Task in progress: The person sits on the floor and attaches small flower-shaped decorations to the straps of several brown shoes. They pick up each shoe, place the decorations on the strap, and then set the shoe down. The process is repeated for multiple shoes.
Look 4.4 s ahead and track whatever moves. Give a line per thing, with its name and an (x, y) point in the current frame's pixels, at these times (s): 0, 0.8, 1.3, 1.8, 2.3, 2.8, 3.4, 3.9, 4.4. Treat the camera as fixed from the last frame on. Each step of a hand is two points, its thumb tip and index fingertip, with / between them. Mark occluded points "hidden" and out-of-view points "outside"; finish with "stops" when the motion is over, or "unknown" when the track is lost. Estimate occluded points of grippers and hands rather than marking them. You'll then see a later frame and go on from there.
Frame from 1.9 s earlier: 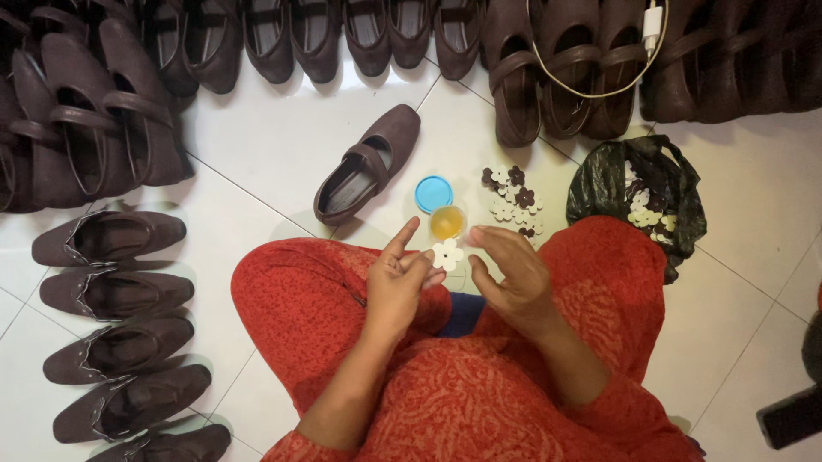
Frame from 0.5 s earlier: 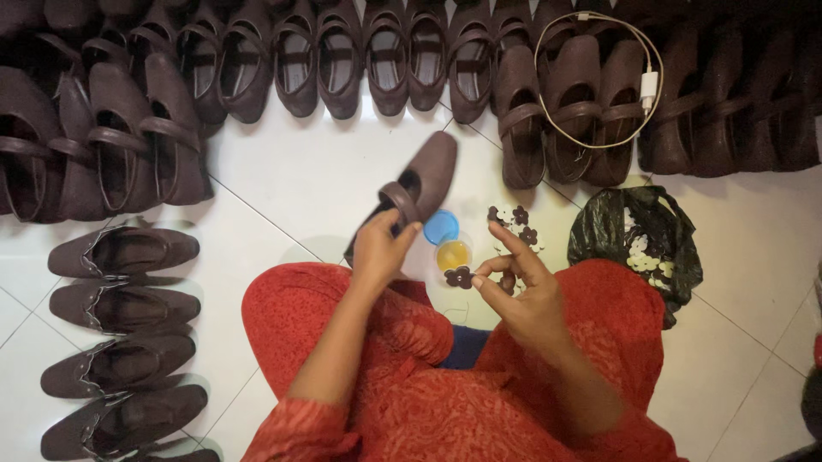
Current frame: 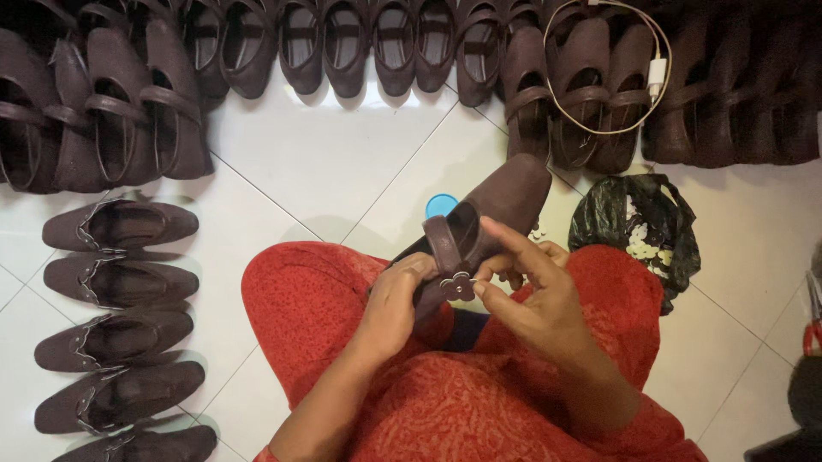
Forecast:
brown strap shoe: (473, 234) (471, 238) (470, 236) (466, 239) (447, 238) (434, 230) (429, 228) (410, 216) (424, 259)
brown flower decoration with white back: (457, 286) (460, 283) (456, 276) (449, 278) (435, 271) (445, 253) (443, 250) (441, 227) (442, 223)
left hand: (414, 268)/(440, 273) (421, 269)/(443, 280) (464, 285)/(464, 274) (457, 284)/(454, 278) (440, 278)/(434, 275) (440, 255)/(444, 255) (444, 252)/(443, 248) (430, 238)/(437, 232) (417, 294)/(403, 254)
right hand: (478, 290)/(485, 225) (479, 284)/(480, 228) (474, 286)/(478, 227) (466, 286)/(475, 226) (563, 236)/(704, 210) (452, 261)/(512, 206) (469, 265)/(509, 207) (424, 294)/(496, 223) (493, 265)/(489, 188)

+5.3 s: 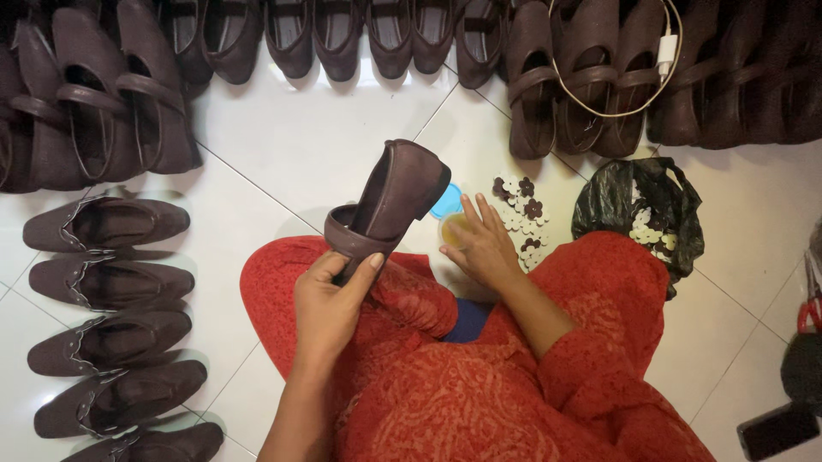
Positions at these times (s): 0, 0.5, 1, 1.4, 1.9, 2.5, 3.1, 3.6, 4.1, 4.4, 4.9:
brown strap shoe: (383, 216) (388, 211) (398, 212) (470, 226) (385, 164) (381, 178) stops
brown flower decoration with white back: (510, 263) (510, 263) (510, 263) (510, 263) (510, 263) (523, 257) (521, 239) (497, 258) (493, 263) stops
left hand: (378, 258)/(374, 252) (382, 257)/(378, 260) (387, 257)/(389, 249) (447, 278)/(443, 266) (399, 184)/(390, 186) (514, 255)/(514, 246) (508, 249)/(507, 236) (468, 263)/(452, 214) (459, 271)/(439, 212) (461, 272)/(436, 207) (455, 271)/(432, 210)
right hand: (440, 250)/(449, 226) (444, 252)/(461, 243) (466, 249)/(477, 255) (511, 298)/(488, 288) (542, 210)/(544, 183) (543, 226)/(539, 204) (548, 244)/(537, 231) (513, 279)/(496, 260) (505, 281)/(486, 260) (498, 279)/(480, 261) (498, 281)/(479, 266)

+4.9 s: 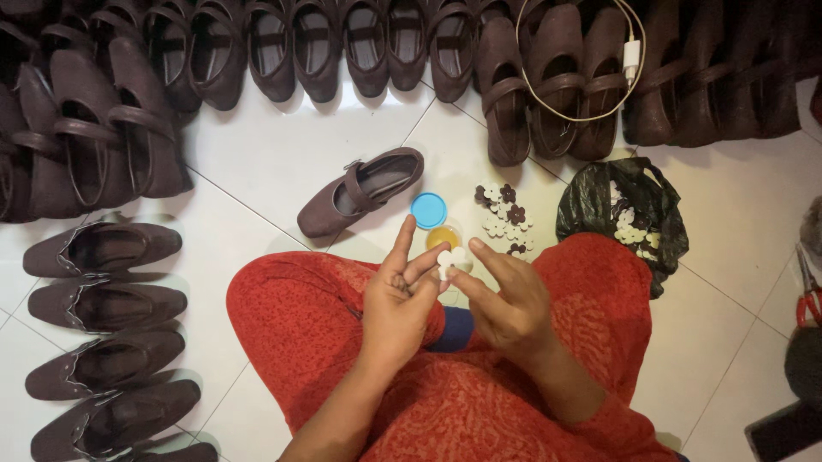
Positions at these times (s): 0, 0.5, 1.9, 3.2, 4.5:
brown strap shoe: (361, 191) (361, 191) (365, 188) (413, 263) (413, 266)
brown flower decoration with white back: (453, 262) (443, 264) (459, 239) (439, 290) (434, 284)
left hand: (433, 275)/(409, 217) (423, 271)/(403, 219) (361, 215)/(358, 209) (447, 324)/(431, 286) (438, 297)/(420, 292)
right hand: (474, 282)/(453, 268) (512, 275)/(504, 255) (477, 246)/(491, 206) (462, 286)/(454, 216) (458, 285)/(452, 219)

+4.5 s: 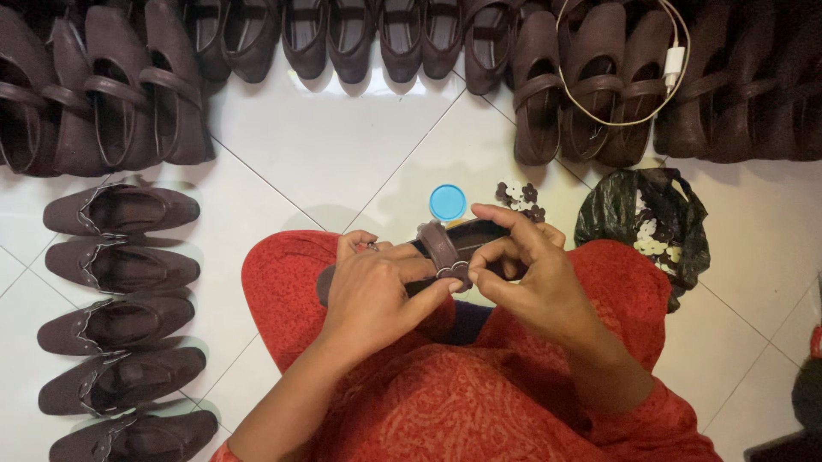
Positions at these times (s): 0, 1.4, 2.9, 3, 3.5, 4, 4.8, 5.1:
brown strap shoe: (434, 254) (444, 256) (392, 155) (392, 156) (393, 175) stops
brown flower decoration with white back: hidden (446, 221) (384, 128) (381, 130) (389, 147) stops
brown flower decoration with white back: (453, 275) (452, 282) hidden hidden (406, 193) stops
brown flower decoration with white back: hidden hidden hidden hidden hidden (444, 243) (413, 223) (420, 227)
left hand: (457, 288)/(438, 282) (458, 298)/(446, 277) (413, 179)/(398, 177) (414, 178)/(399, 179) (401, 216)/(375, 175) (439, 240)/(440, 234) (410, 223)/(409, 207) (409, 220)/(412, 208)
right hand: (476, 278)/(477, 212) (464, 289)/(475, 217) (543, 210)/(578, 164) (520, 228)/(531, 176) (535, 226)/(530, 169) (452, 256)/(460, 213) (448, 260)/(464, 243) (446, 265)/(467, 253)

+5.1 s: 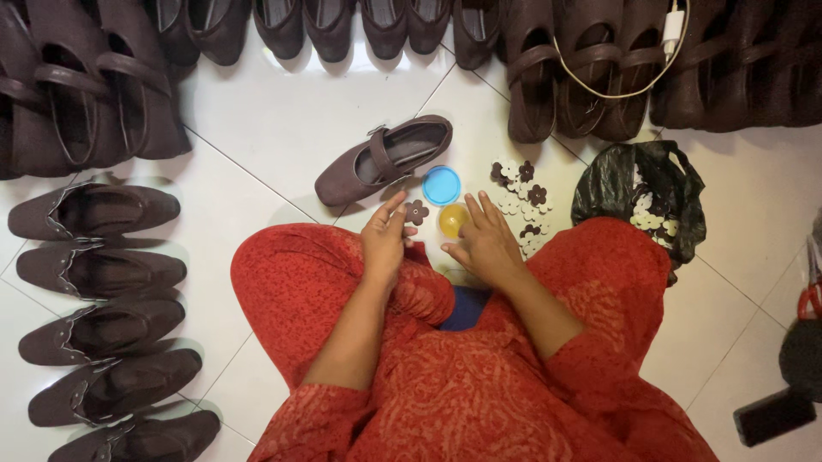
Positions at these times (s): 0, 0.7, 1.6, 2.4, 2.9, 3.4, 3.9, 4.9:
brown strap shoe: (384, 159) (384, 159) (384, 159) (384, 159) (384, 159) (383, 149) (367, 280) (356, 282)
brown flower decoration with white back: (378, 130) (378, 130) (378, 130) (378, 130) (378, 130) (371, 126) (370, 158) (367, 245)
brown flower decoration with white back: (401, 177) (401, 177) (401, 177) (401, 177) (401, 177) (398, 164) (378, 305) (383, 305)
brown flower decoration with white back: (415, 212) (459, 236) (460, 247) (466, 266) (467, 234) (476, 213) (390, 274) (382, 270)
left hand: (403, 205)/(405, 191) (454, 247)/(427, 198) (444, 256)/(423, 207) (448, 266)/(442, 224) (401, 203)/(403, 187) (383, 177)/(386, 167) (331, 311)/(363, 293) (365, 308)/(351, 305)
right hand: (443, 248)/(463, 235) (491, 254)/(473, 239) (483, 263)/(465, 243) (485, 264)/(509, 209) (487, 238)/(518, 177) (496, 216)/(513, 166) (411, 264)/(400, 204) (395, 260)/(389, 212)

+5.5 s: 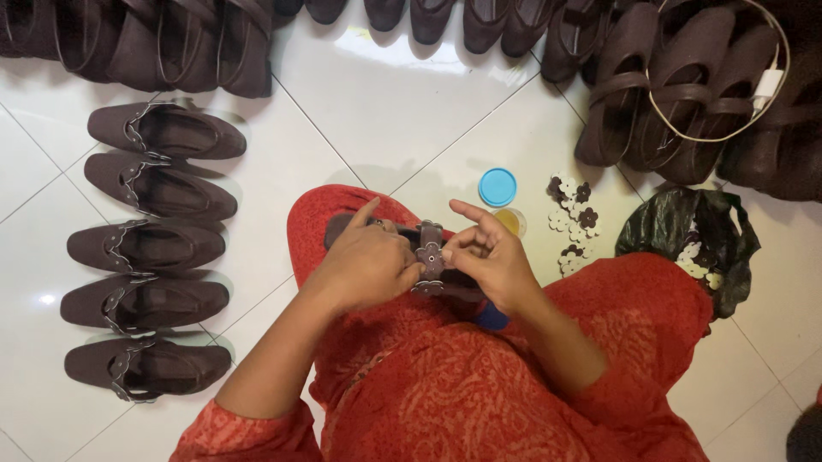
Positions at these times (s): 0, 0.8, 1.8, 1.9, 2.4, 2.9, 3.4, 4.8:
left hand: (419, 271)/(399, 279) (418, 280)/(399, 288) (420, 274)/(401, 285) (420, 274)/(401, 285) (413, 281)/(400, 290) (395, 289)/(412, 282) (399, 286)/(409, 281) (389, 285)/(411, 284)
right hand: (447, 254)/(453, 208) (432, 268)/(448, 213) (428, 261)/(451, 206) (426, 262)/(454, 204) (428, 267)/(451, 209) (426, 296)/(463, 211) (422, 291)/(456, 207) (423, 275)/(457, 199)

